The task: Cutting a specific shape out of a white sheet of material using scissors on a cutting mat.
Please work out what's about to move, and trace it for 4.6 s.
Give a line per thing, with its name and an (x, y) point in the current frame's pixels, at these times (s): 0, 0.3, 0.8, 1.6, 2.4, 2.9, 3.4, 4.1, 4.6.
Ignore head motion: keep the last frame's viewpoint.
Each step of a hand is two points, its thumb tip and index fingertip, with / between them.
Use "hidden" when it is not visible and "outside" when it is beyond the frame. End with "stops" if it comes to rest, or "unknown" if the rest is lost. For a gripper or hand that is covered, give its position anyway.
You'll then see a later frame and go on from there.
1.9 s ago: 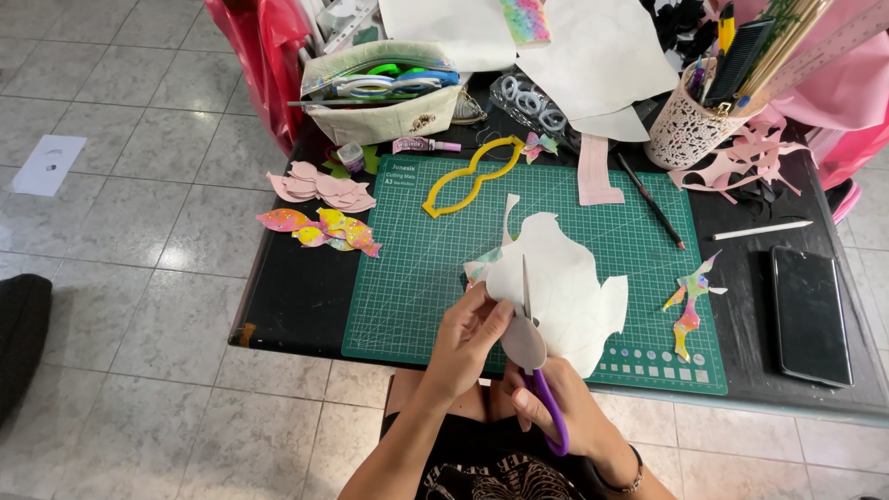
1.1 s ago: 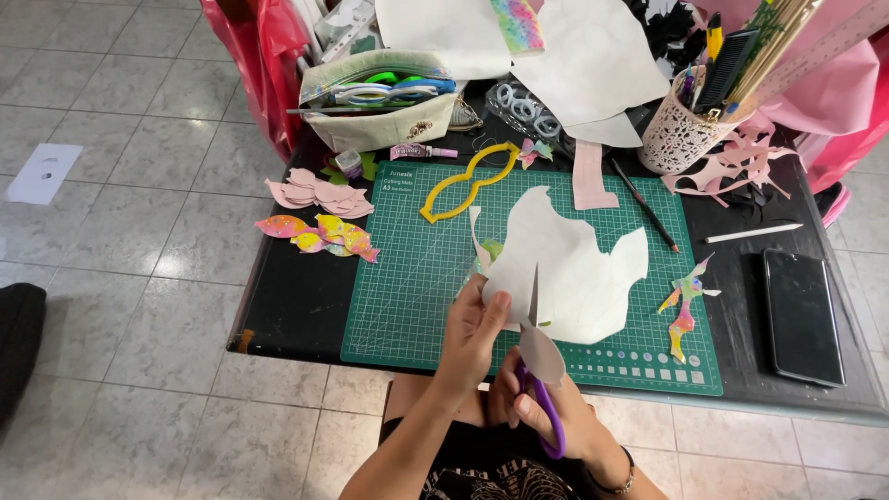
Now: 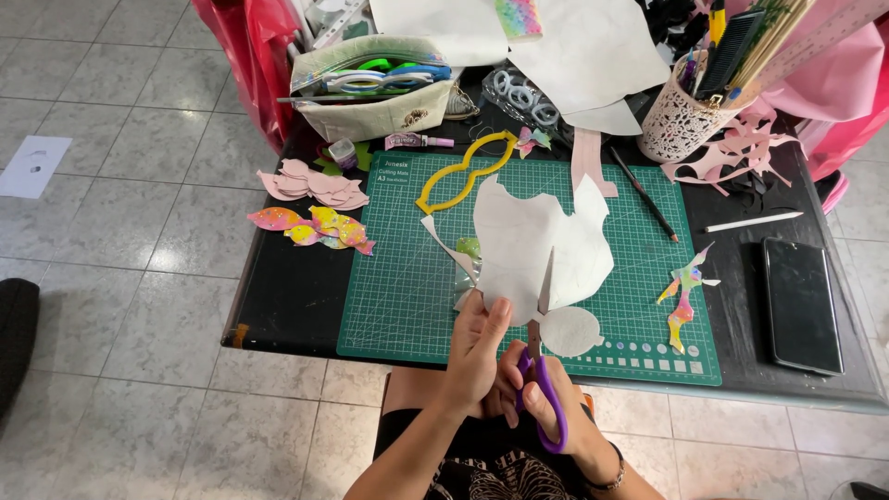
purple-handled scissors: (535, 344) (537, 343) (539, 342) (548, 345) (552, 342) stops
white sheet with rainbow reverse side: (536, 250) (539, 249) (545, 248) (567, 252) (590, 258) (601, 278) (596, 281) (592, 288) (600, 290)
left hand: (502, 299)/(513, 309) (510, 309)/(501, 328) (500, 301)/(497, 323) (508, 306)/(503, 328) (523, 294)/(513, 320) (525, 297)/(507, 325) (518, 297)/(499, 323) (522, 293)/(513, 322) (528, 297)/(511, 327)
right hand: (524, 390)/(516, 391) (534, 387)/(513, 383) (528, 386)/(524, 389) (549, 392)/(536, 392) (535, 388)/(537, 390) (548, 394)/(542, 397) (543, 394)/(543, 416) (539, 387)/(552, 388) (546, 389)/(557, 385)

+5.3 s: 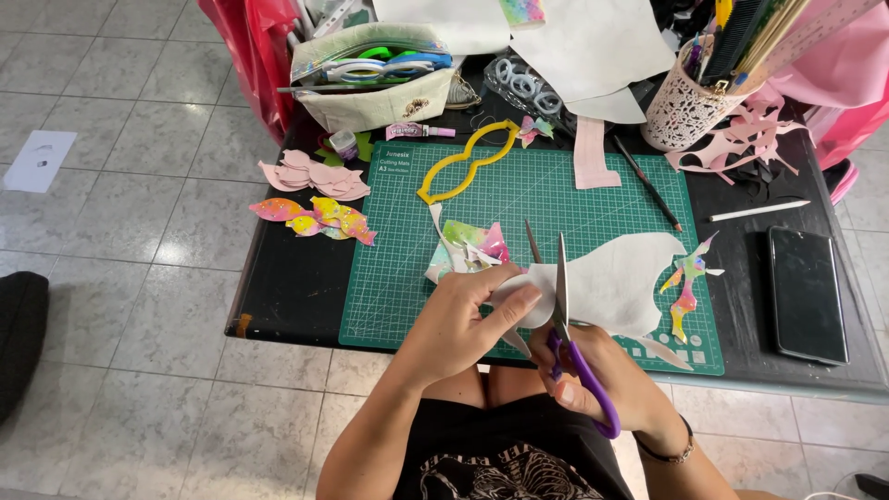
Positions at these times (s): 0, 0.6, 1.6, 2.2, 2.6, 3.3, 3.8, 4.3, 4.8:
purple-handled scissors: (561, 331) (567, 334) (573, 331) (576, 328) (580, 327) (559, 318) (552, 316) (555, 289) (621, 296)
white sheet with rainbow reverse side: (611, 287) (618, 298) (622, 314) (623, 310) (622, 305) (603, 265) (594, 263) (566, 252) (517, 250)
bow-shaped cutout, white with rainbow reverse side: hidden hidden hidden hidden hidden (544, 318) (537, 316) (520, 285) (456, 250)
left hand: (537, 295)/(522, 313) (530, 299)/(533, 287) (535, 296)/(533, 312) (539, 299)/(524, 321) (540, 299)/(532, 320) (542, 282)/(543, 305) (537, 278)/(545, 300) (517, 258)/(498, 290) (445, 241)/(444, 224)
right hand: (560, 387)/(559, 380) (559, 389)/(581, 382) (573, 393)/(585, 378) (583, 392)/(589, 370) (582, 389)/(594, 367) (538, 366)/(539, 376) (530, 357)/(541, 386) (533, 331)/(543, 335) (590, 323)/(590, 338)

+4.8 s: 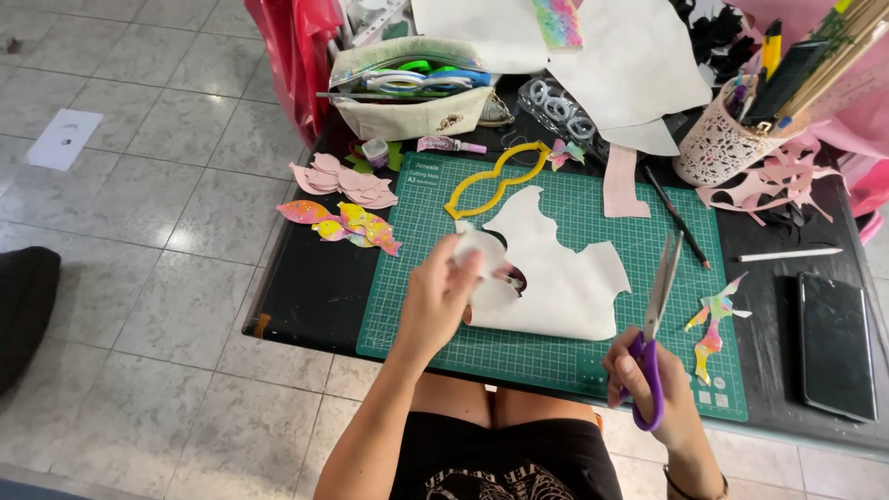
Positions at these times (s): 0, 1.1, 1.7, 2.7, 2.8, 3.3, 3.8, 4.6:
purple-handled scissors: (650, 332) (673, 336) (678, 379) (708, 344) (705, 323) (677, 333) (624, 383) (619, 373)
white sheet with rainbow reverse side: (550, 278) (550, 278) (550, 283) (572, 286) (567, 287) (558, 289) (551, 279) (550, 280)
bow-shaped cutout, white with rainbow reverse side: (485, 269) (369, 226) stops
left hand: (479, 262)/(475, 243) (446, 287)/(438, 266) (512, 266)/(565, 216) (582, 277)/(580, 263) (582, 286)/(578, 262) (588, 324)/(566, 309) (599, 324)/(559, 305) (591, 332)/(543, 323)
right hand: (617, 357)/(613, 370) (631, 352)/(631, 364) (629, 397)/(646, 415) (654, 365)/(652, 373) (643, 335)/(654, 340) (622, 351)/(639, 356) (610, 431)/(594, 423) (605, 417)/(589, 414)

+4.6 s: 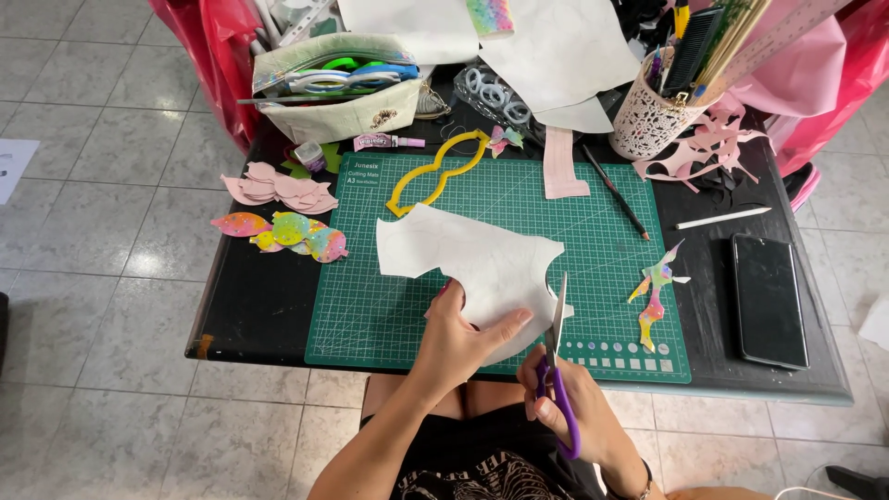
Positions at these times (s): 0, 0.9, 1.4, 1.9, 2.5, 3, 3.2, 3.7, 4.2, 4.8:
left hand: (525, 319)/(481, 315) (523, 326)/(485, 314) (525, 324)/(503, 295) (527, 335)/(479, 323) (529, 346)/(496, 313) (525, 346)/(486, 323) (526, 354)/(486, 335) (524, 352)/(500, 320) (523, 345)/(464, 322) (525, 336)/(473, 346)
right hand: (535, 402)/(531, 400) (545, 405)/(550, 406) (543, 414)/(554, 418) (552, 420)/(558, 413) (561, 426)/(563, 417) (554, 422)/(568, 417) (563, 425)/(558, 413) (556, 421)/(571, 415) (550, 421)/(569, 418) (526, 406)/(529, 405)

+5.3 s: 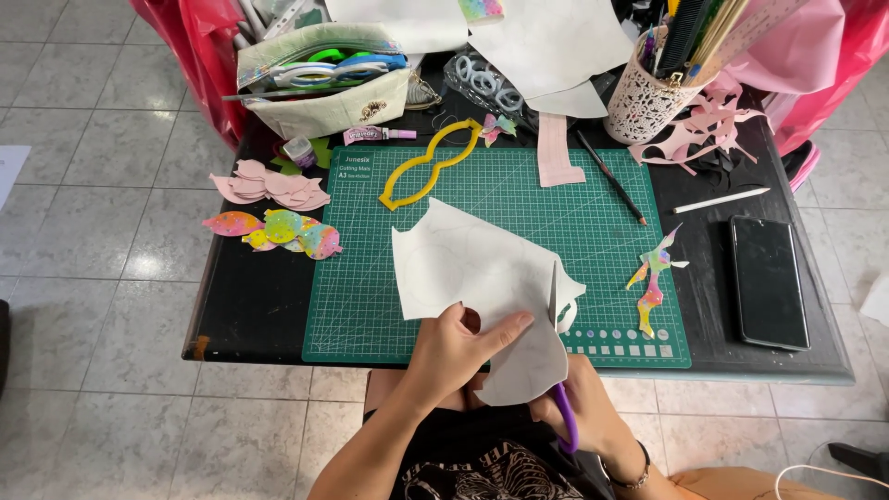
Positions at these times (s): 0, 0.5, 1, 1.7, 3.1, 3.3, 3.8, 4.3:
purple-handled scissors: (554, 357) (548, 358) (563, 355) (567, 354) (566, 348) stops
left hand: (526, 328)/(475, 343) (517, 320)/(447, 340) (548, 308)/(529, 325) (535, 345)/(529, 313) (532, 326)/(521, 290) (532, 329)/(519, 287) (526, 329)/(508, 283) (525, 333)/(502, 280)
right hand: (527, 397)/(531, 407) (521, 395)/(525, 407) (530, 395)/(534, 394) (540, 394)/(555, 397) (542, 392)/(552, 410) (562, 395)/(545, 385) (544, 389)/(553, 404) (557, 391)/(576, 391)

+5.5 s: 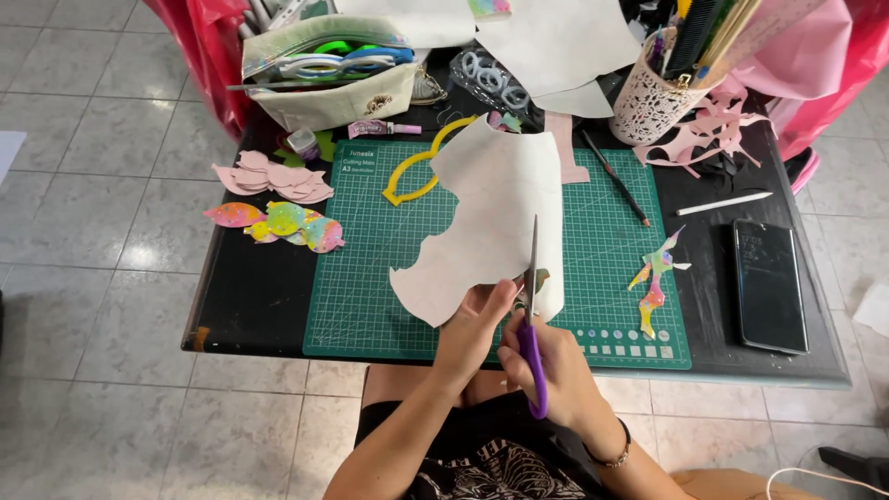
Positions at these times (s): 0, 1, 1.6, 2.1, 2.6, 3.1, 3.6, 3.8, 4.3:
purple-handled scissors: (529, 318) (533, 336) (535, 341) (537, 339) (540, 338) (519, 339) (515, 350) stops
white sheet with rainbow reverse side: (499, 226) (476, 250) (476, 253) (479, 256) (484, 257) (485, 263) (487, 285) stops
left hand: (509, 280)/(517, 280) (490, 285)/(465, 237) (492, 290)/(475, 246) (501, 295)/(483, 249) (506, 294)/(491, 254) (501, 286)/(506, 291) (506, 303)/(497, 373) (506, 305)/(494, 378) (504, 306)/(510, 370)
right hand: (502, 352)/(521, 360) (530, 392)/(538, 381) (534, 396)/(550, 388) (538, 398)/(544, 387) (534, 395)/(550, 387) (510, 387)/(501, 384) (503, 396)/(492, 396) (500, 392)/(493, 398) (501, 388)/(491, 390)

